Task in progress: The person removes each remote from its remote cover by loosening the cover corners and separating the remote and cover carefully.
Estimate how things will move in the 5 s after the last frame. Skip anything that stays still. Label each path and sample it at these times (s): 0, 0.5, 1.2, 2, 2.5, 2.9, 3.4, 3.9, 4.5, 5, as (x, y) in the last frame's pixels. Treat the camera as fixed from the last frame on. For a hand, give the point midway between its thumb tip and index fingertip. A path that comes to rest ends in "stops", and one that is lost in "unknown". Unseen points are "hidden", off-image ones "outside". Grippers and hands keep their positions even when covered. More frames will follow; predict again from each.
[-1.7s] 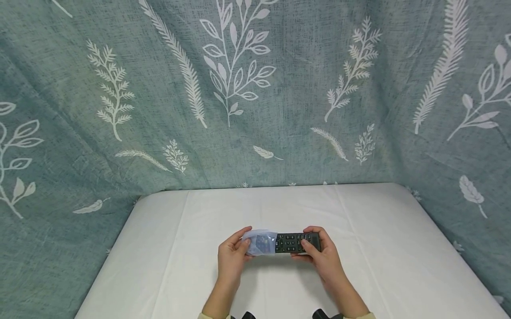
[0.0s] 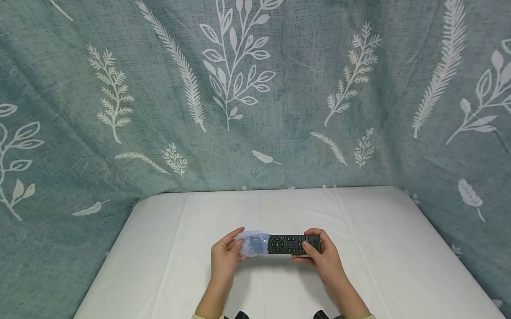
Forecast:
black remote control: (287, 245) (286, 244) (288, 245) (288, 245) (291, 245) (291, 244) (303, 240) stops
translucent pale blue remote cover: (252, 244) (251, 243) (250, 244) (249, 243) (247, 244) (245, 243) (238, 240) (241, 242) (249, 250) (254, 253)
left hand: (250, 231) (249, 231) (248, 232) (246, 233) (246, 233) (241, 232) (235, 230) (237, 232) (248, 234) (253, 234)
right hand: (307, 234) (307, 235) (309, 236) (309, 236) (310, 235) (312, 234) (323, 230) stops

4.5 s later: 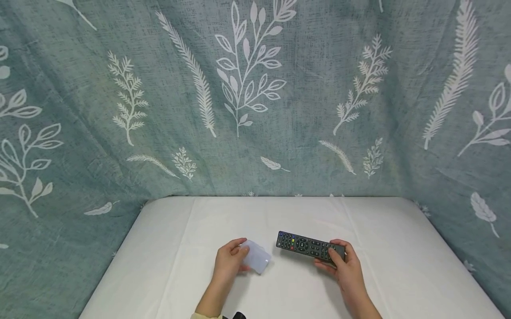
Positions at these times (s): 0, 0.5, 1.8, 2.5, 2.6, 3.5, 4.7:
black remote control: (311, 247) (309, 246) (303, 249) (298, 255) (298, 255) (298, 256) (295, 263)
translucent pale blue remote cover: (255, 257) (259, 260) (260, 255) (260, 255) (260, 255) (259, 255) (268, 262)
left hand: (253, 240) (258, 240) (264, 251) (264, 251) (264, 250) (265, 251) (274, 256)
right hand: (334, 241) (332, 241) (323, 255) (316, 267) (315, 265) (307, 249) (296, 259)

